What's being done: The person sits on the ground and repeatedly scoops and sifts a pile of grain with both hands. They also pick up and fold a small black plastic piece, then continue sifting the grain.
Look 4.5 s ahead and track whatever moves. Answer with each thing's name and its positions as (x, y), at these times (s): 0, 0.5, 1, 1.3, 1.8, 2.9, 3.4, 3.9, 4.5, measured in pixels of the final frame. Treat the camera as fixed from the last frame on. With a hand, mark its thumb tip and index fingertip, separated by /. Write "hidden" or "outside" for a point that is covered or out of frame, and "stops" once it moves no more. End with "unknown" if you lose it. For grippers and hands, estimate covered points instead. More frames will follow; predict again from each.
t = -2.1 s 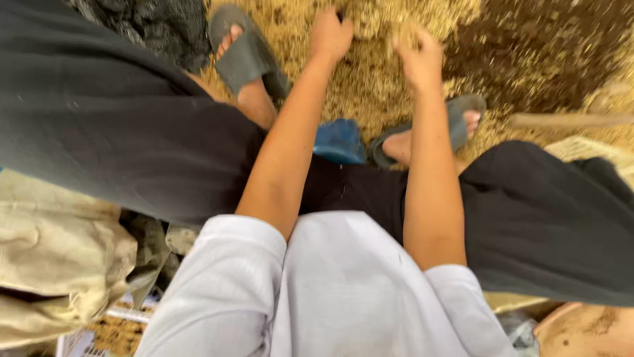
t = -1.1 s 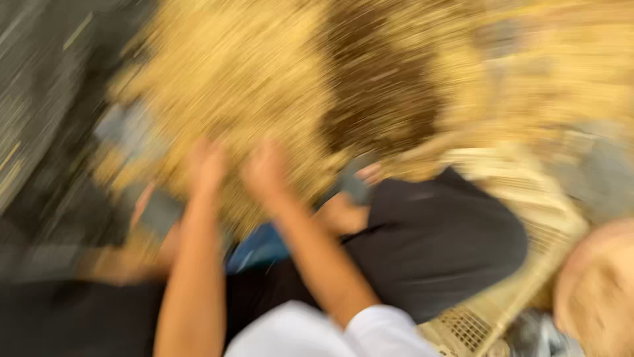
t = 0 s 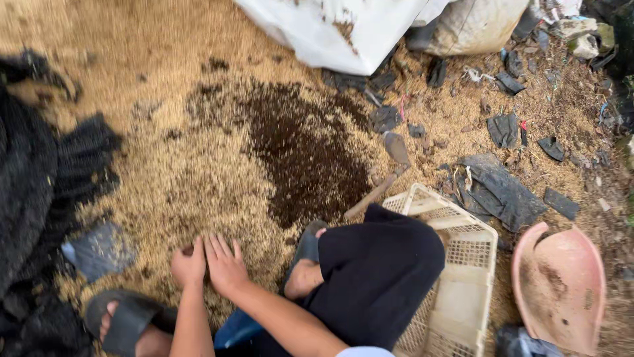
small black plastic seedling bag: (195, 250) (204, 247) (209, 239) (210, 240) (202, 236) (199, 241) (194, 246) (194, 247) (192, 251)
left hand: (199, 235)/(189, 244) (200, 232)/(198, 228) (212, 228)/(211, 225) (210, 226)/(208, 226) (201, 227)/(202, 222) (195, 232)/(186, 231) (188, 241)/(183, 248) (191, 242)/(190, 247) (188, 247)/(184, 252)
right hand: (215, 264)/(209, 236) (216, 273)/(212, 234) (221, 278)/(210, 238) (226, 274)/(208, 237) (214, 279)/(204, 236) (227, 276)/(203, 242) (220, 262)/(188, 242) (218, 262)/(195, 244) (212, 266)/(190, 246)

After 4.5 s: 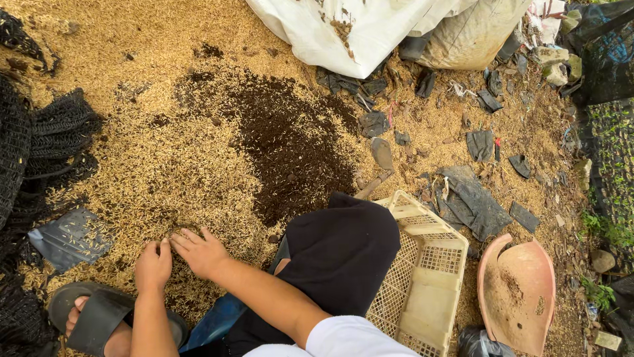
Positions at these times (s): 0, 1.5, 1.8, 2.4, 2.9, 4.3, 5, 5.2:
small black plastic seedling bag: (168, 243) (180, 229) (189, 232) (180, 239) (185, 236) (176, 246) (152, 241) (154, 234)
left hand: (165, 238)/(160, 243) (178, 217)/(171, 208) (188, 223)/(188, 213) (169, 235)/(164, 229) (163, 224)/(164, 232) (159, 234)/(167, 231) (132, 232)/(134, 226) (137, 230)/(138, 224)
right hand: (190, 259)/(168, 237) (220, 226)/(221, 205) (229, 247)/(229, 215) (230, 219)/(222, 211) (197, 217)/(189, 212) (244, 187)/(253, 180) (228, 161)/(225, 166) (225, 184)/(240, 166)

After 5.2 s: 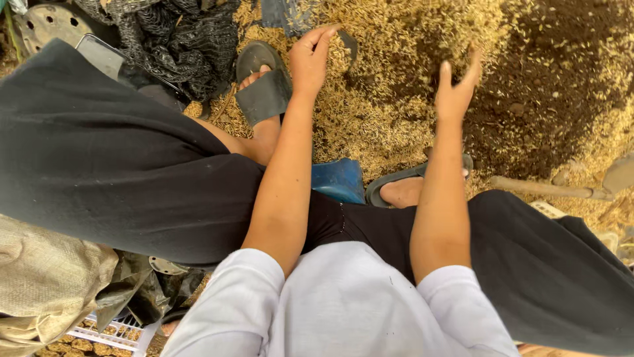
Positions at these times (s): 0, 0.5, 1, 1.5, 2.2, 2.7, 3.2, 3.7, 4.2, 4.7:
small black plastic seedling bag: (340, 50) (352, 54) (328, 56) (335, 53) (335, 51) (303, 51) (372, 62) (386, 69) (377, 77) (379, 77)
left hand: (331, 32)/(335, 25) (341, 30)/(345, 24) (318, 35)/(320, 26) (325, 28)/(326, 24) (327, 29)/(328, 24) (290, 27)/(288, 23) (360, 38)/(355, 37) (382, 58)/(384, 41) (381, 56)/(379, 52) (386, 56)/(386, 50)
right hand: (446, 52)/(477, 40) (398, 37)/(452, 20) (384, 80)/(352, 67) (368, 82)/(411, 49) (421, 45)/(419, 58) (370, 56)/(370, 25) (376, 80)/(389, 67) (432, 59)/(436, 56) (370, 104)/(397, 69) (371, 109)/(379, 67)

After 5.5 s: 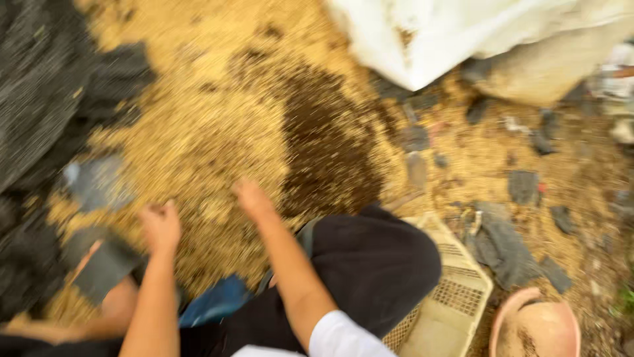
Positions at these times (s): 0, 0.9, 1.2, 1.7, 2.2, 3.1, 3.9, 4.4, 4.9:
small black plastic seedling bag: hidden (216, 212) (216, 212) (216, 212) (216, 212) (209, 214) (227, 203) (215, 206) (207, 208)
left hand: (178, 193)/(158, 194) (491, 302)/(558, 246) outside/(572, 316) (247, 170)/(262, 157) (209, 187)/(204, 182) (215, 186)/(207, 178) (227, 190)/(214, 178) (218, 181)/(210, 180) (202, 183)/(205, 187)
right hand: (233, 192)/(227, 185) (251, 187)/(254, 188) (253, 191)/(257, 195) (242, 195)/(251, 203) (254, 195)/(259, 205) (264, 137)/(266, 124) (235, 202)/(236, 195) (218, 203)/(217, 192) (203, 219)/(206, 189)

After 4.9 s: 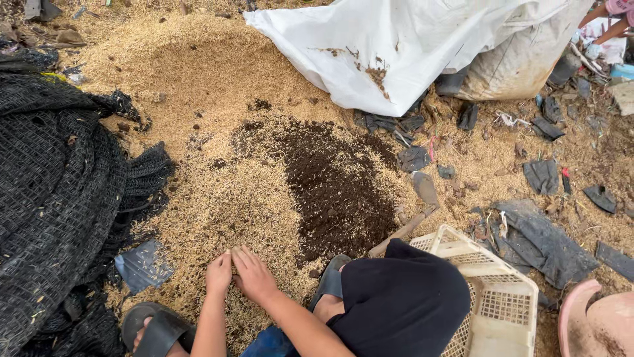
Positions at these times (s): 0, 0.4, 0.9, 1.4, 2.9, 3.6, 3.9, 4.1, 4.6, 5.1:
small black plastic seedling bag: (235, 268) (241, 267) (240, 268) (242, 266) (250, 257) (245, 260) (245, 268) (246, 265) (239, 276) (244, 268)
left hand: (228, 247)/(232, 250) (239, 249)/(233, 249) (235, 251)/(232, 249) (234, 254)/(239, 247) (250, 255)/(244, 263) (230, 262)/(218, 254) (228, 264)/(223, 256) (231, 261)/(221, 252) (234, 259)/(215, 258) (241, 263)/(239, 282)
right hand: (235, 279)/(233, 251) (249, 281)/(241, 274) (255, 295)/(244, 263) (245, 285)/(241, 257) (256, 292)/(256, 263) (264, 278)/(256, 268) (265, 272)/(261, 266) (261, 263)/(258, 257) (243, 286)/(235, 268) (243, 278)/(236, 272)

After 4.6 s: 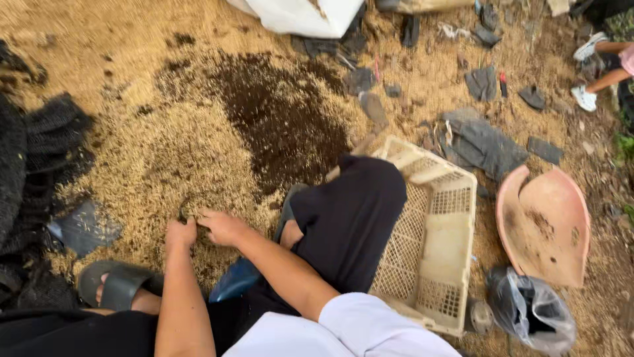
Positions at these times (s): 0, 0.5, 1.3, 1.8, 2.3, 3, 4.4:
small black plastic seedling bag: (192, 218) (196, 210) (208, 209) (207, 209) (205, 215) (209, 213) (217, 211)
left hand: (192, 211)/(172, 215) (200, 213)/(203, 232) (201, 201)/(186, 199) (193, 202)/(190, 197) (197, 202)/(199, 211) (180, 214)/(186, 216) (211, 210)/(214, 217)
right hand: (206, 233)/(194, 218) (203, 224)/(194, 220) (236, 219)/(230, 199) (215, 204)/(212, 193) (222, 230)/(202, 204) (210, 209)/(208, 206) (238, 221)/(218, 213)

